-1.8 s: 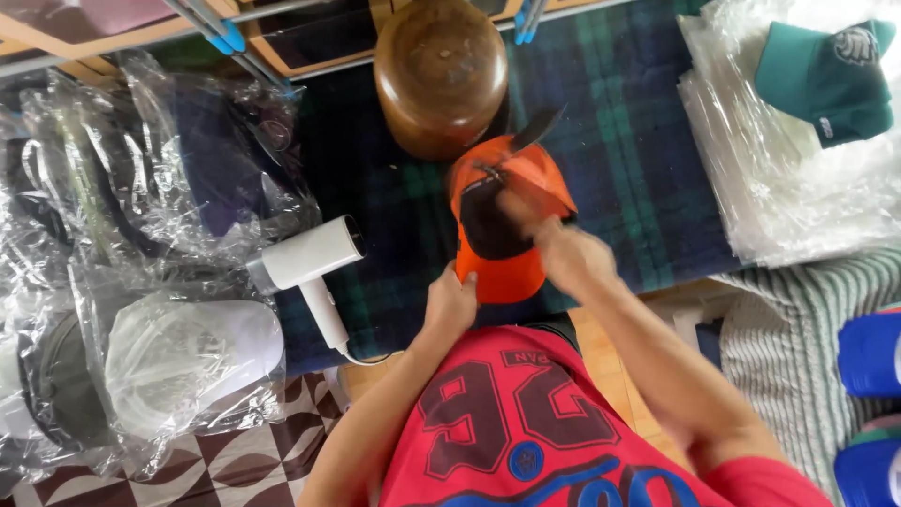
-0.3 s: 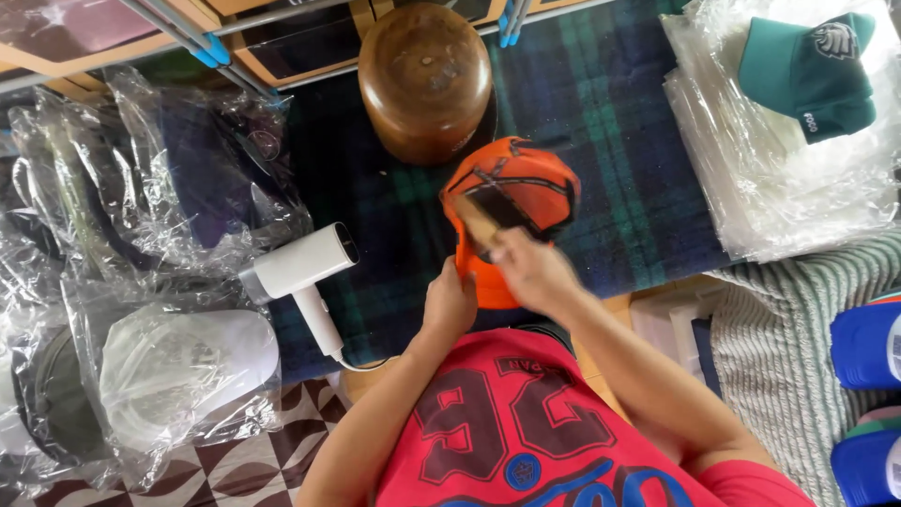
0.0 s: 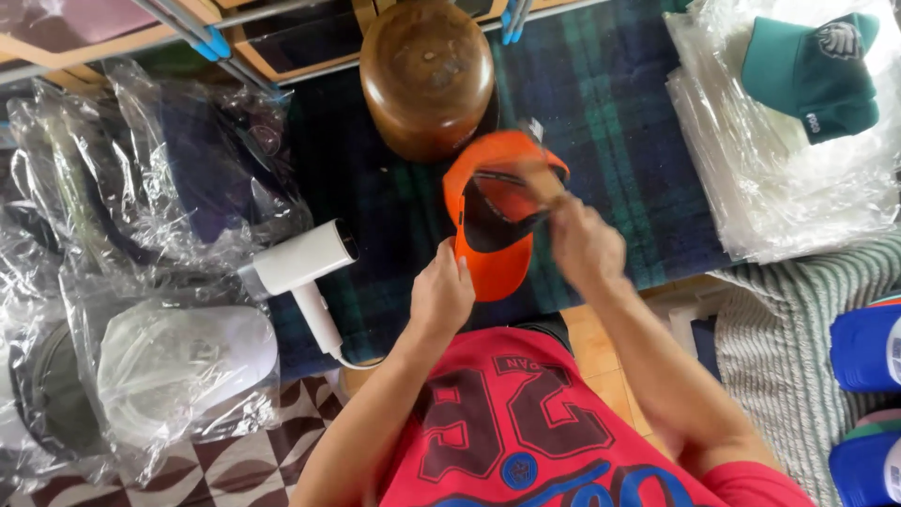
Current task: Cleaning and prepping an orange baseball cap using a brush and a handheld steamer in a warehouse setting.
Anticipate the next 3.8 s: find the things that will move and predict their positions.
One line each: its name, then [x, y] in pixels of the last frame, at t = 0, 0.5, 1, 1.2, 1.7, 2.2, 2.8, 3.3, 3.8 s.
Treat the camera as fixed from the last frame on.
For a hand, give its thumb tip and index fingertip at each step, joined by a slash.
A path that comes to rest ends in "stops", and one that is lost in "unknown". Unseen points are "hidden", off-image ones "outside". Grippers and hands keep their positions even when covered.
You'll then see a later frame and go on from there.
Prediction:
orange baseball cap: [498, 211] [489, 206] [501, 200] [502, 202] [493, 197] [495, 203] [505, 197] [508, 211] [499, 193]
wooden brush: [543, 187] [564, 205] [496, 264] [546, 228] [509, 278] [579, 229] [484, 274] [492, 246] [578, 242]
left hand: [460, 259]/[453, 243] [468, 276]/[460, 236] [477, 255]/[466, 237] [470, 245]/[457, 241] [464, 244]/[456, 245] [469, 260]/[462, 254] [489, 289]/[476, 257] [467, 227]/[464, 235] [458, 208]/[454, 224]
right hand: [555, 216]/[565, 212] [576, 239]/[583, 231] [509, 294]/[517, 287] [552, 260]/[567, 259] [528, 303]/[536, 300] [579, 264]/[596, 252] [505, 305]/[513, 295] [501, 276]/[510, 277] [581, 274]/[596, 269]

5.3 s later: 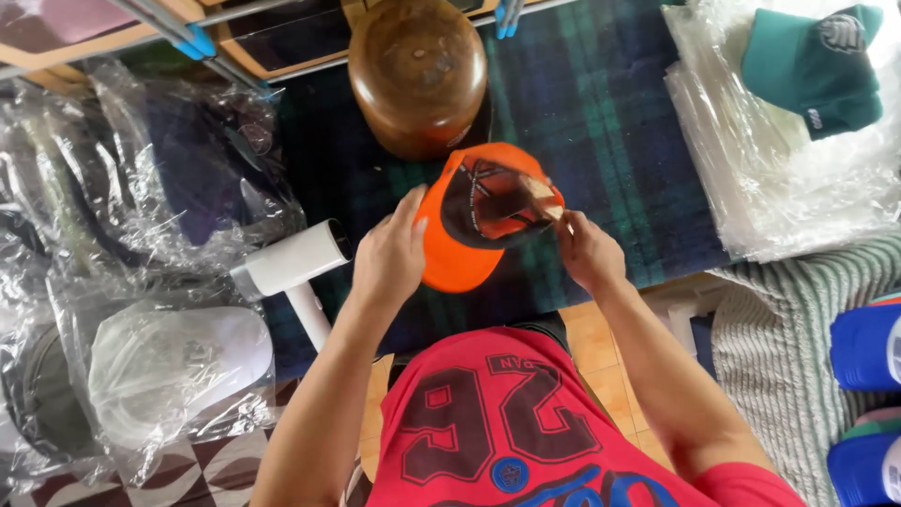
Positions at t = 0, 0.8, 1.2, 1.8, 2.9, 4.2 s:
orange baseball cap: [486, 211] [495, 190] [484, 191] [502, 202] [518, 171] [502, 192]
wooden brush: [545, 201] [484, 231] [483, 247] [516, 208] [508, 233] [598, 192]
left hand: [422, 220]/[423, 186] [444, 231]/[432, 216] [431, 227]/[418, 216] [480, 166]/[485, 158] [483, 131]/[484, 121] [468, 249]/[472, 232]
right hand: [556, 226]/[565, 221] [498, 261]/[505, 253] [499, 277]/[506, 271] [516, 228]/[532, 218] [517, 260]/[521, 246] [579, 170]/[546, 190]

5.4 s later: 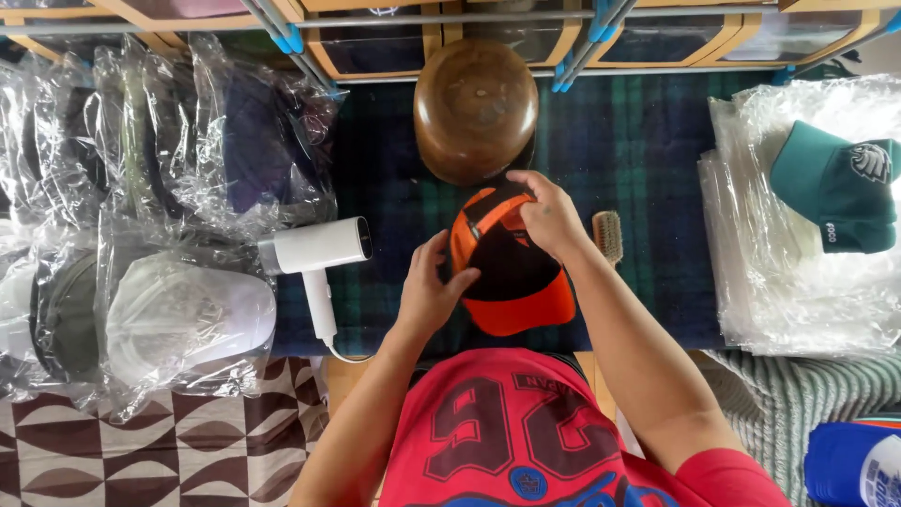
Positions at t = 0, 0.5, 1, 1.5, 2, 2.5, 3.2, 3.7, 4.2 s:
orange baseball cap: [510, 263] [486, 267] [488, 271] [493, 263] [492, 263] [478, 259] [488, 271] [483, 269] [479, 267]
black-and-white patterned cap insert: hidden hidden [599, 113] [475, 270] [488, 260] [478, 261] [514, 269] [511, 270] [499, 270]
left hand: [475, 273]/[443, 233] [424, 239]/[422, 224] [426, 238]/[426, 226] [432, 235]/[416, 219] [455, 248]/[457, 266] [466, 239]/[466, 240] [475, 250]/[476, 243] [478, 259]/[475, 259] [473, 261]/[469, 268]
right hand: [530, 214]/[504, 177] [543, 162]/[545, 160] [637, 191]/[636, 171] [525, 267]/[519, 258] [519, 247]/[518, 253] [503, 262]/[509, 254] [460, 305]/[455, 284] [465, 300]/[459, 284] [511, 286]/[519, 293]

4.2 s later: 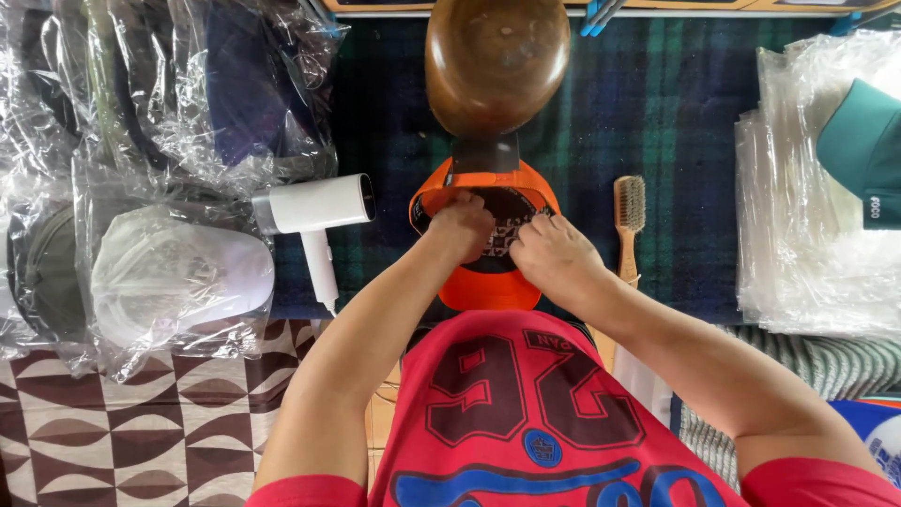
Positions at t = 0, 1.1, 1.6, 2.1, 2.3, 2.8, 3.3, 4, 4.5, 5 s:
orange baseball cap: [486, 230] [509, 229] [505, 228] [498, 227] [499, 230] [501, 233] [502, 237] [503, 232] [532, 211] [518, 210]
black-and-white patterned cap insert: [507, 234] [528, 221] [528, 223] [499, 234] [500, 235] [502, 241] [502, 244] [500, 234] hidden hidden
left hand: [479, 222]/[475, 230] [494, 233]/[496, 229] [521, 238]/[526, 228] [497, 257]/[469, 238] [501, 263]/[467, 240] [487, 257]/[475, 252] [494, 263]/[484, 238] [485, 259]/[498, 254] [467, 254]/[475, 242] [464, 156]/[472, 159]
right hand: [520, 252]/[528, 259] [556, 241]/[555, 242] [556, 231]/[559, 238] [519, 249]/[526, 211] [519, 254]/[531, 224] [529, 249]/[532, 245] [506, 261]/[518, 242] [508, 242]/[520, 235] [565, 169]/[561, 186] [593, 166]/[564, 122]

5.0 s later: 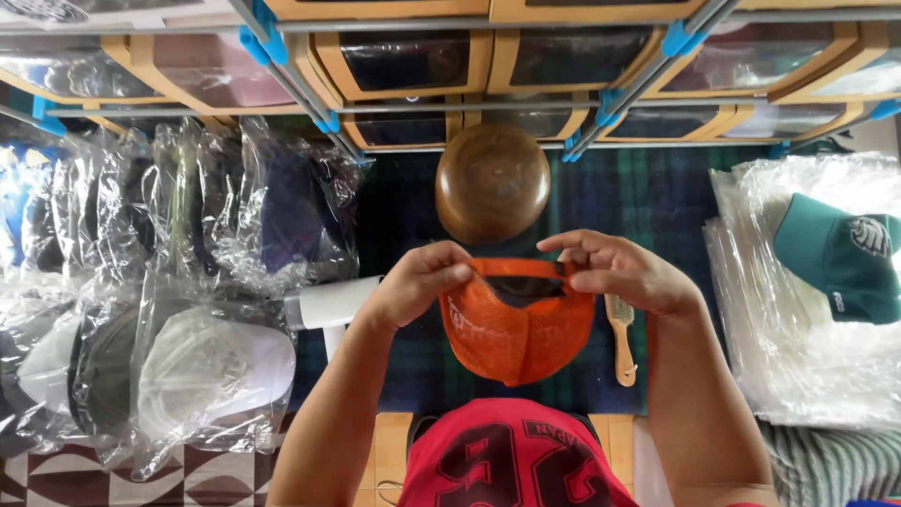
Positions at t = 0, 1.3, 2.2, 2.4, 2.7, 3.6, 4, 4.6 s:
orange baseball cap: [517, 317] [498, 279] [497, 305] stops
wooden brush: [621, 331] [621, 331] [621, 331] [621, 331] [621, 331] [621, 331] [621, 331] [621, 291]
left hand: [470, 274]/[477, 275] [431, 223]/[447, 219] [455, 254]/[455, 241] [458, 255]/[456, 242] [475, 259]/[463, 228] [506, 256]/[503, 218] [473, 227]/[480, 219] [498, 324]/[473, 284]
right hand: [575, 282]/[550, 246] [559, 242]/[548, 226] [542, 250]/[528, 236] [540, 249]/[525, 234] [538, 266]/[538, 233] [517, 256]/[520, 225] [542, 244]/[527, 231] [628, 324]/[633, 307]

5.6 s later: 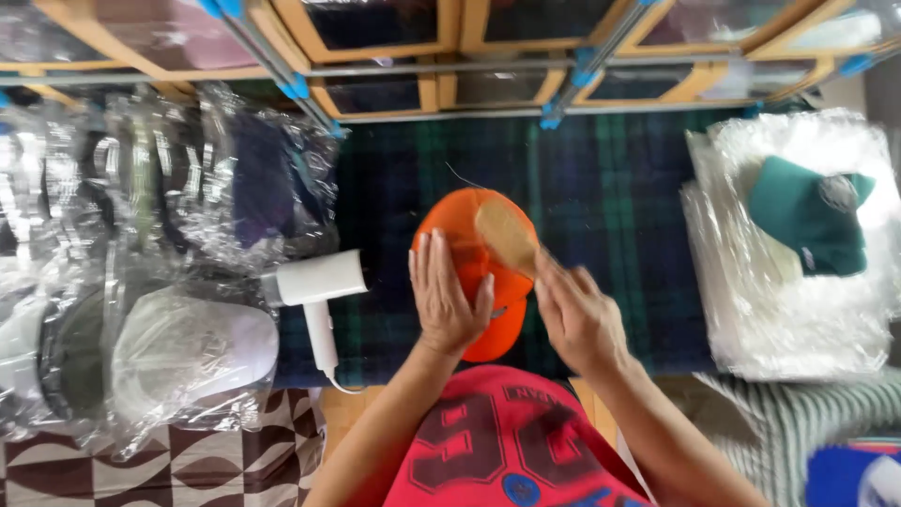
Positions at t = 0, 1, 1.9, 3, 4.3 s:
wooden brush: [514, 244] [545, 223] [515, 209] [522, 237] [540, 230]
left hand: [494, 279]/[440, 239] [472, 275]/[445, 237] [468, 276]/[445, 237] stops
right hand: [539, 282]/[532, 255] [561, 264]/[566, 237] [543, 250]/[536, 227] [540, 278]/[542, 248] [561, 242]/[561, 226]

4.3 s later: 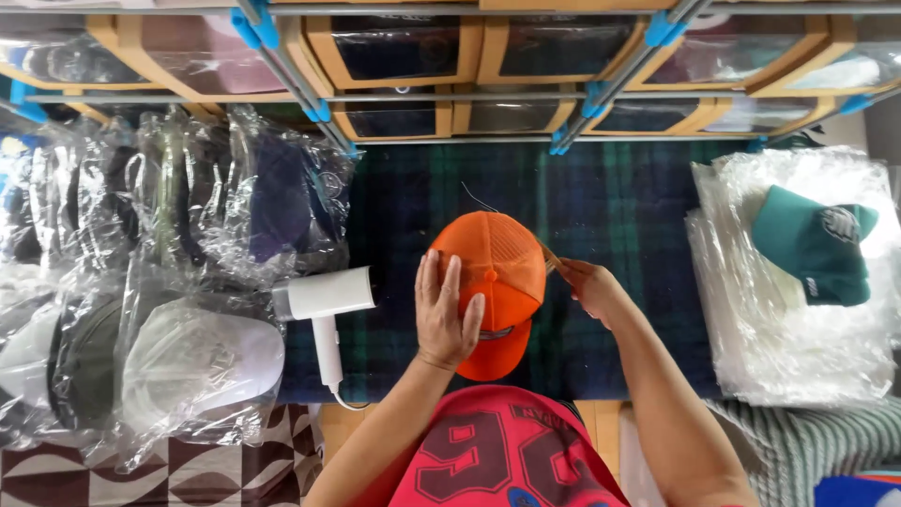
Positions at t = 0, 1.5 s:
left hand: [476, 296]/[455, 260] [478, 212]/[477, 220]
right hand: [572, 271]/[572, 255] [497, 311]/[485, 301]

